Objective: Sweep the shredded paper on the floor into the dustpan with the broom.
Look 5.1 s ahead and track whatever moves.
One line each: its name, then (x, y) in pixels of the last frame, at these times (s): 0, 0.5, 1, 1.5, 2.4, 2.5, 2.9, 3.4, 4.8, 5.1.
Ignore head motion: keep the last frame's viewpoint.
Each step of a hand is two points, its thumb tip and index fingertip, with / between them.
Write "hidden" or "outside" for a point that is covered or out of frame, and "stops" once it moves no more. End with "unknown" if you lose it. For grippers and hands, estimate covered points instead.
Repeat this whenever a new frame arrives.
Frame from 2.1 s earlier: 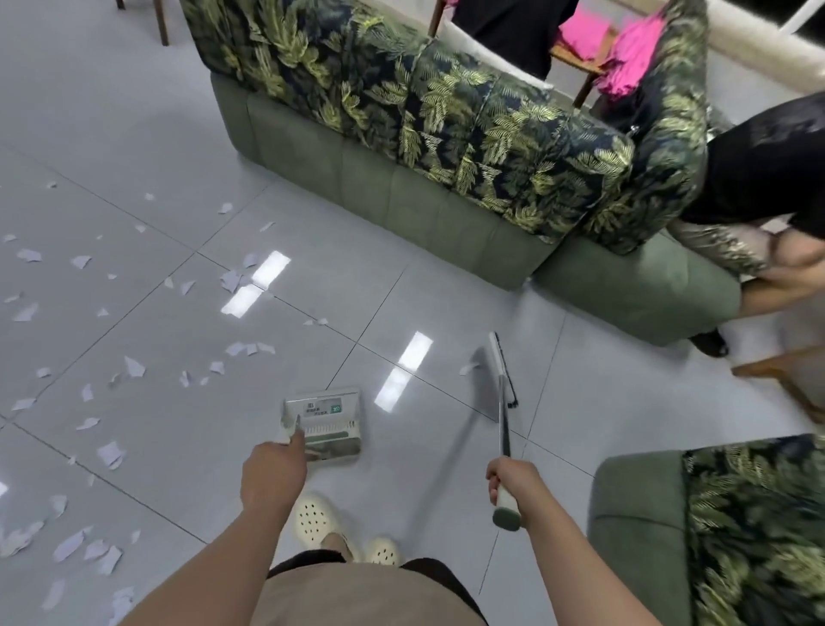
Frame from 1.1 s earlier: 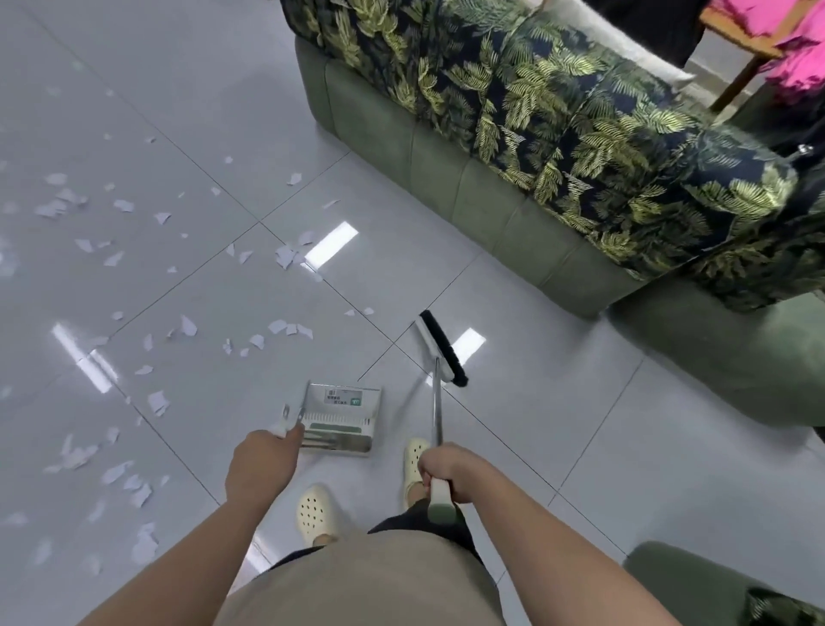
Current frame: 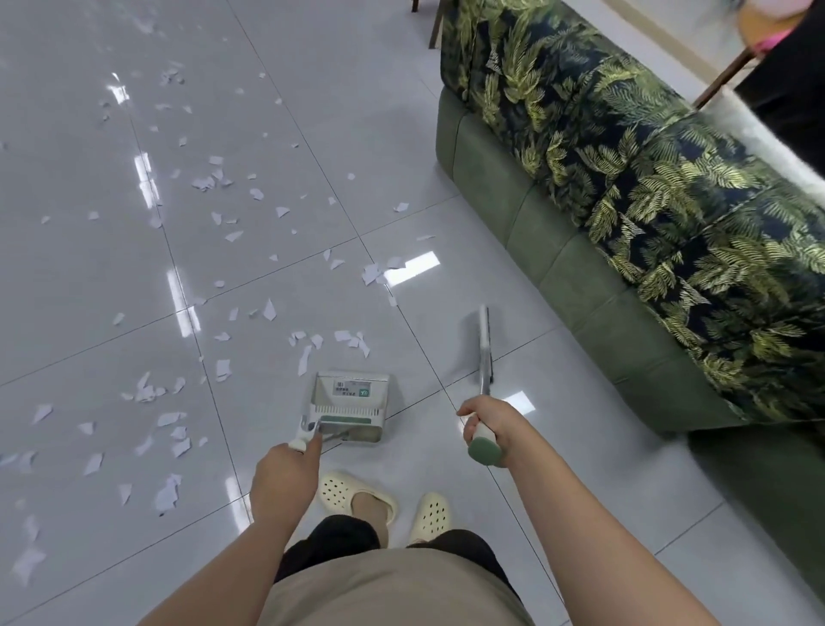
broom with green-tipped handle: (485, 370) (370, 368) (199, 343) (279, 232) (350, 206) (317, 205) (217, 184) (328, 84) (271, 91) (286, 101)
white and green dustpan: (348, 407) (261, 405) (176, 426) (231, 338) (309, 252) (292, 250) (215, 254) (251, 184) (215, 163) (199, 171)
left hand: (315, 432)/(306, 470) (236, 412)/(232, 445) (162, 453)/(171, 492) (225, 360)/(238, 389) (289, 262)/(284, 284) (271, 258)/(264, 280) (209, 262)/(202, 283) (244, 194)/(248, 225) (225, 167)/(239, 183) (201, 173)/(215, 193)
right hand: (461, 419)/(463, 418) (346, 424)/(341, 416) (232, 376)/(248, 358) (306, 266)/(322, 254) (362, 240)/(364, 233) (330, 235)/(329, 228) (270, 217)/(269, 208) (320, 123)/(316, 118) (308, 101)/(313, 93) (288, 104)/(292, 102)

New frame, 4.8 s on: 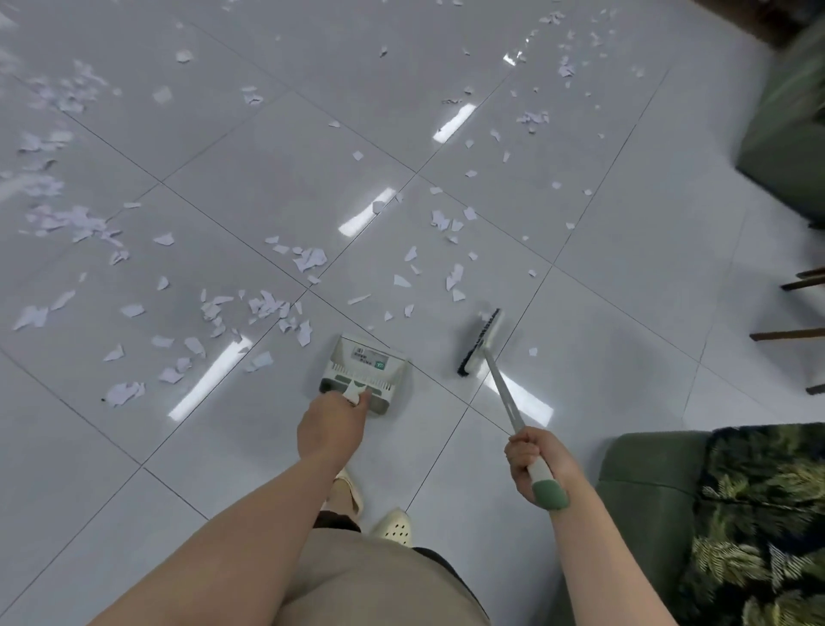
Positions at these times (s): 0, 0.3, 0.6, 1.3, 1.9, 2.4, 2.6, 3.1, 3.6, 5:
broom with green-tipped handle: (498, 379) (496, 404) (465, 347) (497, 203) (650, 280) (536, 231) (504, 179) (561, 130) (678, 158) (595, 105)
white and green dustpan: (363, 373) (353, 350) (354, 337) (425, 288) (506, 261) (477, 232) (458, 219) (453, 178) (543, 165) (505, 148)
left hand: (366, 387)/(350, 423) (349, 356)/(334, 386) (362, 344)/(347, 372) (413, 318)/(391, 345) (490, 268)/(468, 293) (460, 232)/(445, 254) (438, 228)/(425, 245) (453, 191)/(452, 210) (530, 172)/(523, 192) (497, 162)/(497, 182)
right hand: (509, 445)/(526, 442) (491, 415)/(502, 410) (455, 374)/(467, 369) (527, 243)/(534, 250) (625, 320)/(636, 314) (525, 267)/(532, 263) (530, 216)/(545, 221) (591, 165)/(599, 171) (684, 188)/(696, 187) (624, 124)/(626, 136)

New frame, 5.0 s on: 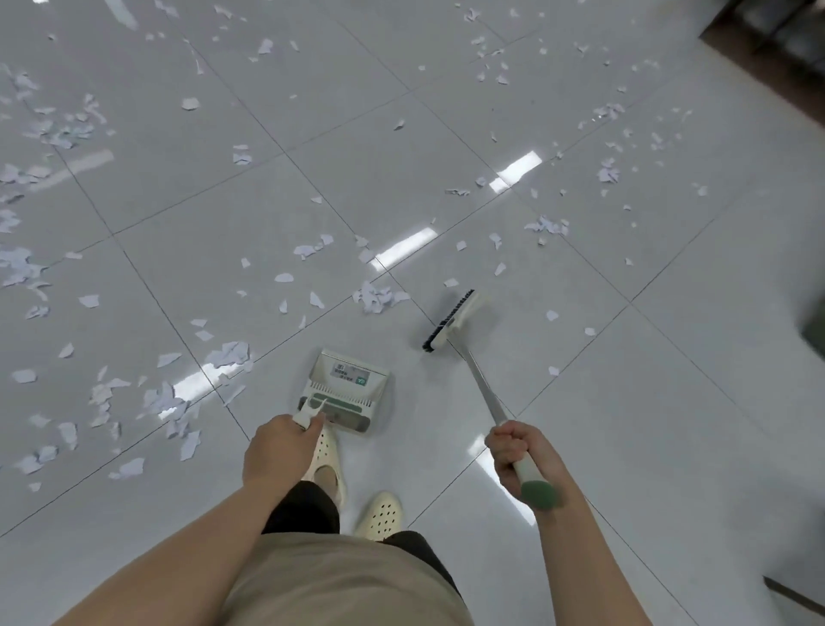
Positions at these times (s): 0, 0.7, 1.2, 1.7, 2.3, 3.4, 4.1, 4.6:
broom with green-tipped handle: (477, 377) (437, 336) (362, 242) (556, 267) (646, 342) (582, 178) (681, 265) (602, 142)
white and green dustpan: (346, 391) (349, 330) (300, 283) (438, 257) (525, 276) (475, 178) (592, 207) (579, 161)
left hand: (320, 413)/(300, 452) (325, 320)/(303, 345) (297, 300)/(278, 324) (409, 267)/(393, 292) (493, 265)/(466, 277) (458, 186)/(440, 200) (573, 204)/(546, 215) (561, 170)/(540, 183)
right hand: (494, 437)/(513, 436) (411, 364)/(419, 358) (382, 285)/(397, 280) (534, 317)/(547, 312) (608, 364)/(609, 360) (583, 224)/(594, 217) (653, 283)/(648, 282) (613, 176)/(616, 171)

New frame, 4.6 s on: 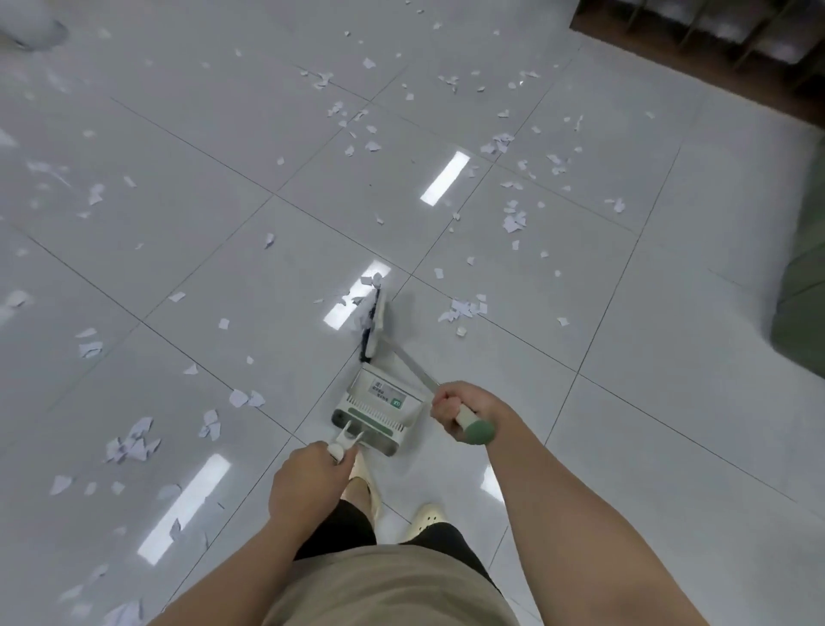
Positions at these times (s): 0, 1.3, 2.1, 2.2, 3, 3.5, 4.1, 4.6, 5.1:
broom with green-tipped handle: (407, 360) (460, 266) (593, 236) (617, 248) (482, 183) (473, 126) (661, 161) (542, 116) (563, 61)
white and green dustpan: (382, 408) (403, 286) (499, 246) (507, 246) (426, 193) (419, 163) (524, 162) (535, 139) (513, 97)
left hand: (357, 440)/(330, 478) (373, 293)/(357, 311) (474, 256)/(454, 270) (483, 254)/(461, 270) (423, 199)/(406, 212) (416, 178)/(400, 198) (503, 160)/(491, 173) (517, 144)/(505, 157) (503, 122)/(493, 138)
right hand: (436, 407)/(436, 402) (449, 313)/(449, 308) (585, 287)/(595, 281) (596, 295)/(603, 292) (479, 222)/(480, 218) (477, 174)/(481, 167) (624, 179)/(626, 175) (554, 152)/(550, 155) (559, 95)/(569, 85)

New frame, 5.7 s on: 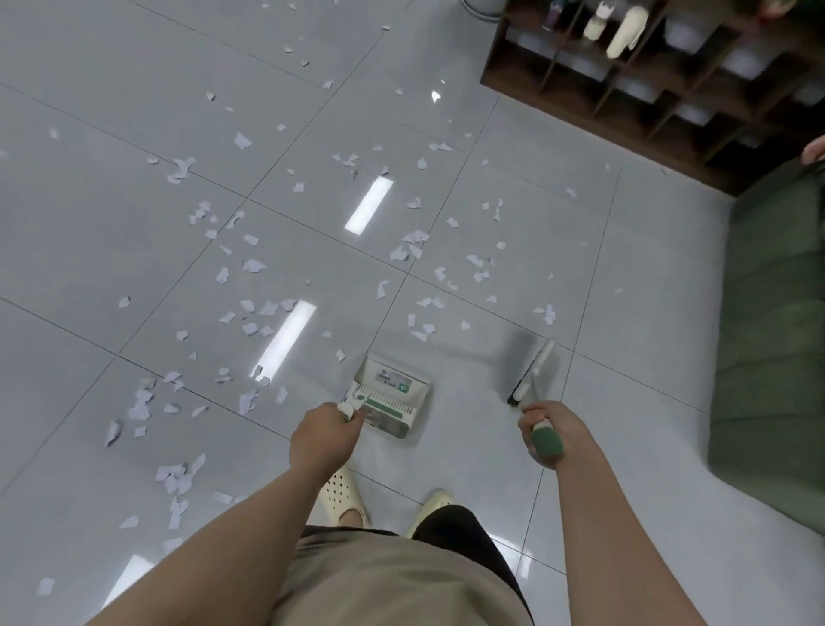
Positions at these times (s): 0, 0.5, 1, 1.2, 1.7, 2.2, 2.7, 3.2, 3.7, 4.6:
broom with green-tipped handle: (532, 392) (432, 310) (559, 251) (619, 260) (615, 258) (470, 166) (558, 135) (711, 191) (671, 197) (595, 106)
white and green dustpan: (389, 396) (379, 359) (465, 300) (519, 276) (538, 234) (480, 209) (507, 193) (590, 182) (612, 191) (532, 138)
left hand: (363, 406)/(346, 430) (358, 374)/(343, 406) (457, 310)/(449, 335) (498, 289)/(486, 315) (509, 234)/(494, 255) (453, 215)/(445, 235) (496, 197)/(491, 208) (577, 187)/(563, 202) (588, 189)/(572, 200) (525, 148)/(521, 159)
right hand: (526, 414)/(538, 412) (455, 360)/(467, 351) (580, 316)/(591, 314) (611, 318)/(630, 317) (599, 293)/(608, 286) (510, 211)/(517, 212) (586, 175)/(598, 168) (688, 223)/(698, 215) (659, 230)/(651, 234) (607, 148)/(619, 139)

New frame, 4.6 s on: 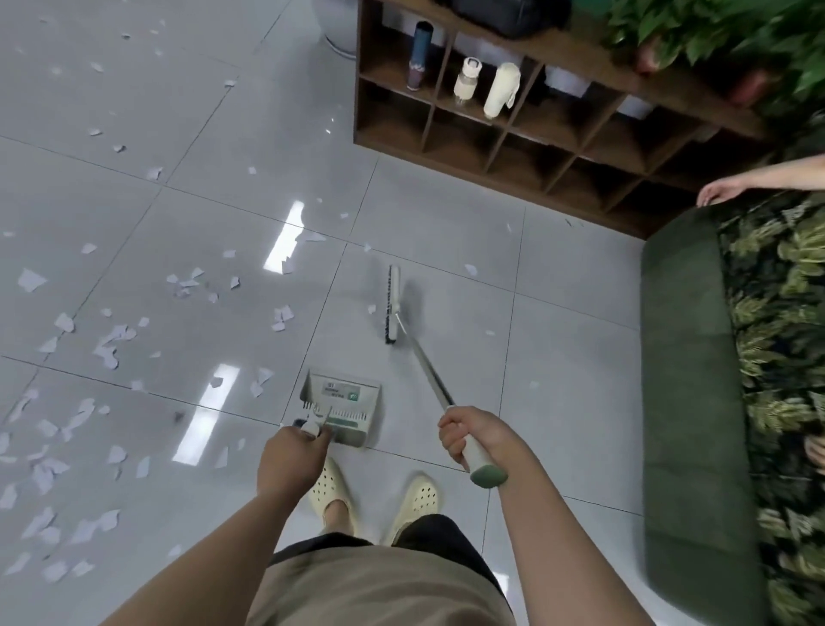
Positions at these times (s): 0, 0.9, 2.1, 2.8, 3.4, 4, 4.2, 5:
broom with green-tipped handle: (420, 355) (565, 384) (613, 303) (486, 230) (655, 172) (566, 183) (537, 173) (521, 182)
white and green dustpan: (338, 407) (490, 374) (513, 322) (450, 263) (495, 205) (513, 227) (507, 227) (446, 201)
left hand: (329, 422)/(312, 467) (463, 393)/(445, 419) (493, 348)/(482, 373) (435, 271)/(433, 295) (478, 222)/(486, 244) (502, 247)/(512, 268) (499, 248)/(507, 270) (438, 224)/(443, 242)
right hand: (442, 428)/(455, 421) (554, 453)/(545, 452) (600, 349)/(604, 347) (526, 274)/(533, 266) (645, 204)/(648, 199) (581, 218)/(582, 211) (575, 202)/(583, 190) (505, 215)/(507, 208)

